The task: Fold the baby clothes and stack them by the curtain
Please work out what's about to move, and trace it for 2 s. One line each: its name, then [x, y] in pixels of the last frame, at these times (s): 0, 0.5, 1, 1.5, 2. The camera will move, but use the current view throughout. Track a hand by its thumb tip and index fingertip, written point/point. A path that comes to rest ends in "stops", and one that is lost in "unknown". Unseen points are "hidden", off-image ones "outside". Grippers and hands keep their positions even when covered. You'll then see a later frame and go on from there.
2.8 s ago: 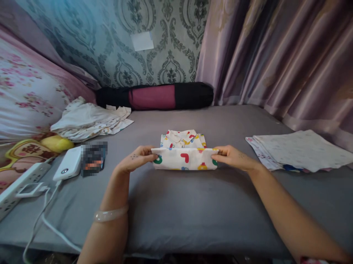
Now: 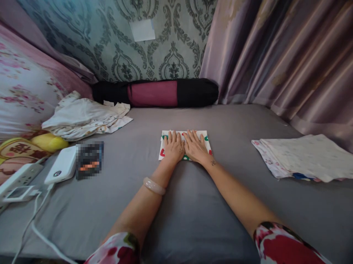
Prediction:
left hand: [183, 141]/[178, 133] [183, 140]/[180, 134] [179, 138]/[169, 132] [187, 145]/[181, 136] [187, 146]/[181, 138]
right hand: [186, 143]/[184, 133] [186, 141]/[185, 134] [194, 139]/[201, 132] [192, 145]/[192, 135] [191, 147]/[191, 139]

